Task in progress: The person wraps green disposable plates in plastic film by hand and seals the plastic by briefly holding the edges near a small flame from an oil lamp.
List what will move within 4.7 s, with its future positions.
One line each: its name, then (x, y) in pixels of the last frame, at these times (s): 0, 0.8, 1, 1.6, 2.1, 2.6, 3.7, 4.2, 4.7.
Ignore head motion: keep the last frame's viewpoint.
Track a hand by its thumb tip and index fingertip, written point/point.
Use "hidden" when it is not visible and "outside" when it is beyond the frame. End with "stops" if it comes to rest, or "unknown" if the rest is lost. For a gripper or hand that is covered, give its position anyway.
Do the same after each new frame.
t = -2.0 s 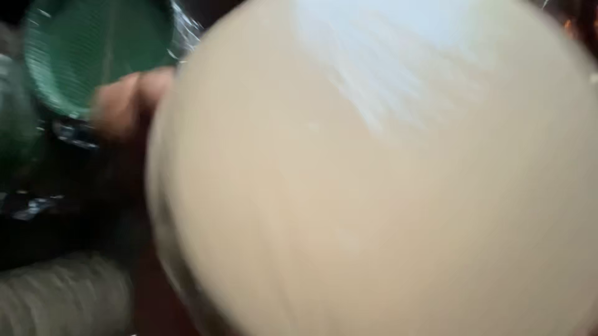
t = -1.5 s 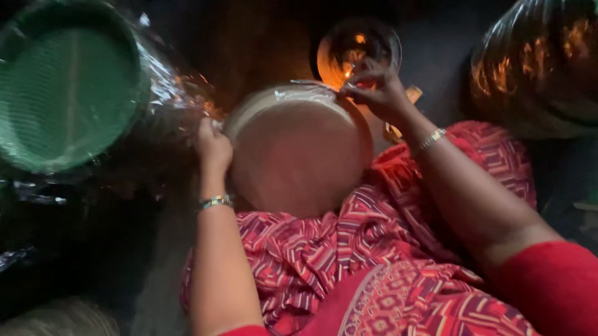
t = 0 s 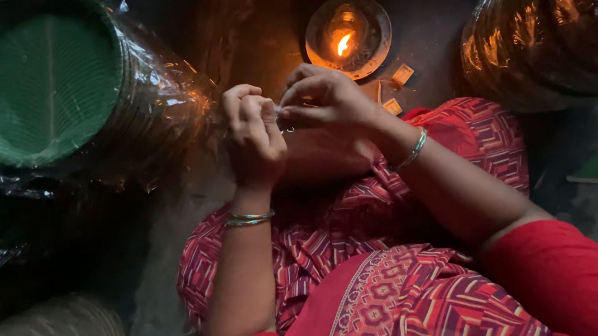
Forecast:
plastic-wrapped bundle of green plates: (308, 152) (311, 127) (308, 129) (343, 100) outside outside hidden hidden hidden
plastic-wrapped bundle of green plates: (54, 82) (54, 82) (54, 82) (54, 82) hidden hidden (90, 103) (170, 123) (245, 101)
left hand: (266, 98)/(267, 105) (274, 134)/(255, 133) (270, 132)/(253, 135) (322, 109)/(272, 67) (542, 76)/(567, 7) (511, 81)/(525, 47) (22, 175)/outside outside (160, 151)/(159, 146)
right hand: (284, 117)/(283, 109) (354, 69)/(352, 71) (348, 72)/(348, 74) (411, 138)/(420, 72) outside outside (199, 60)/(188, 53) unknown

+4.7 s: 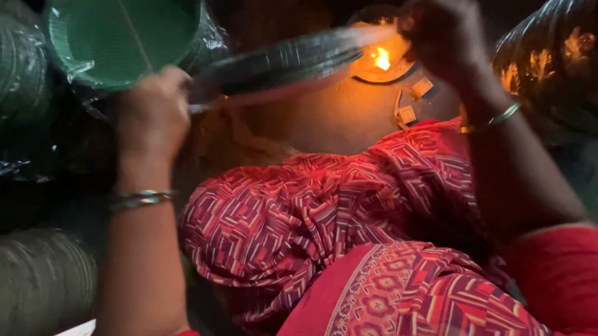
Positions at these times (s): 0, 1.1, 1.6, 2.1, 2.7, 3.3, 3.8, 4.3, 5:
plastic-wrapped bundle of green plates: (280, 65) (299, 64) (323, 117) (310, 19) (310, 110) (329, 137) (340, 127) (349, 142) (333, 129)
left hand: (183, 93)/(183, 88) (266, 108)/(260, 122) (238, 124)/(236, 124) (237, 79)/(227, 91) (240, 70)/(246, 69) (288, 72)/(286, 64) (307, 57)/(311, 58) (301, 68)/(308, 77) (302, 118)/(281, 110)
right hand: (403, 48)/(398, 31) (357, 91)/(358, 102) (414, 98)/(408, 90) (419, 72)/(412, 71) (378, 89)/(374, 86) (392, 91)/(401, 88) (389, 107)/(389, 92) (353, 99)/(353, 92) (394, 88)/(391, 90)

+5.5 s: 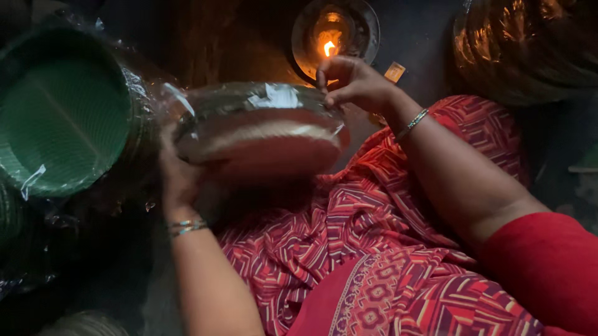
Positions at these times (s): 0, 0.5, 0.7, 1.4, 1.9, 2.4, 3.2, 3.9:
plastic-wrapped bundle of green plates: (262, 133) (261, 118) (256, 119) (301, 187) (283, 147) (292, 139) (283, 164) (293, 129)
left hand: (214, 143)/(188, 118) (234, 178)/(194, 145) (242, 189)/(236, 188) (143, 165)/(127, 182) (190, 121)/(194, 125) (216, 112)/(220, 113) (252, 134)/(251, 130) (222, 127)/(223, 128)
right hand: (326, 97)/(321, 79) (311, 117)/(312, 114) (323, 134)/(330, 134) (341, 62)/(325, 68) (327, 77)/(323, 76) (333, 74)/(340, 71) (288, 121)/(279, 111) (334, 60)/(332, 71)

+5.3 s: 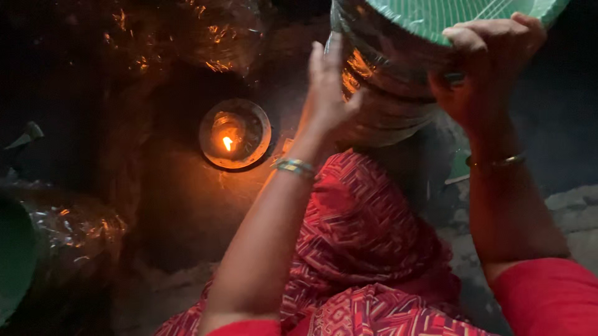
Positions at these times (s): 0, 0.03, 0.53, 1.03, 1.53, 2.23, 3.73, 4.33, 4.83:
plastic-wrapped bundle of green plates: (448, 23) (444, 20) (430, 15) hidden hidden hidden hidden hidden hidden
plastic-wrapped bundle of green plates: (14, 257) (14, 257) (14, 257) (14, 257) outside (117, 237) (160, 197) (68, 169) (90, 154)
left hand: (362, 91)/(330, 32) (369, 91)/(343, 33) (364, 123)/(337, 69) outside outside outside (146, 251)/(157, 257) (56, 243)/(52, 257) (55, 240)/(51, 232)
right hand: (443, 57)/(445, 42) (446, 54)/(450, 37) (388, 79)/(404, 42) (149, 233)/(93, 203) (70, 166)/(77, 165) (189, 140)/(197, 137) (235, 180)/(233, 183) (228, 122)/(215, 116) (235, 150)/(225, 151)

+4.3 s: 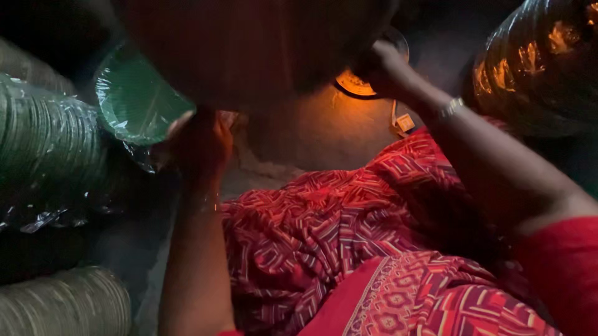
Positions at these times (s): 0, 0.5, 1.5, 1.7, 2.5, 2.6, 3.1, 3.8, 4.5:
plastic-wrapped bundle of green plates: (257, 42) (265, 41) (328, 151) (316, 147) (321, 162) (327, 153) (326, 149) (290, 121) (295, 121)
left hand: (220, 102)/(211, 113) (215, 101)/(214, 94) (274, 99)/(273, 104) (248, 101)/(255, 98) (233, 113)/(238, 114) (222, 129)/(246, 131) (283, 154)/(266, 148) (301, 169)/(283, 139) (276, 189)/(274, 190)
right hand: (385, 60)/(377, 50) (361, 96)/(352, 93) (370, 95)/(380, 93) (365, 107)/(366, 92) (319, 121)/(319, 113) (356, 98)/(356, 89) (369, 96)/(368, 99) (354, 102)/(354, 78) (356, 148)/(345, 144)

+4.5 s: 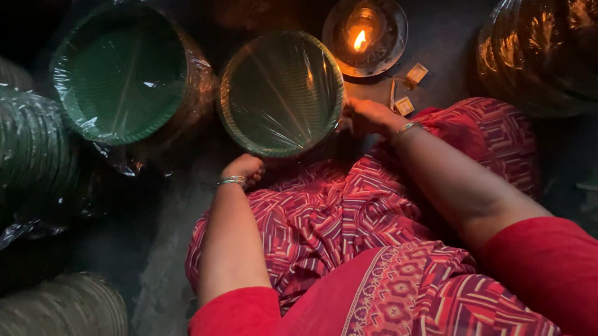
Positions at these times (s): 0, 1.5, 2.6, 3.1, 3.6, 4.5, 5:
plastic-wrapped bundle of green plates: (281, 93) (306, 124) (298, 137) (296, 123) (293, 111) outside hidden
left hand: (264, 166)/(262, 168) (237, 93)/(238, 92) (221, 71)/(230, 70) (255, 125)/(237, 118) (249, 121)/(218, 75) outside (321, 57)/(283, 0)
right hand: (347, 121)/(335, 117) (355, 60)/(364, 54) (299, 90)/(302, 86) (350, 65)/(347, 67) (357, 76)/(347, 61) outside (443, 57)/(448, 30)

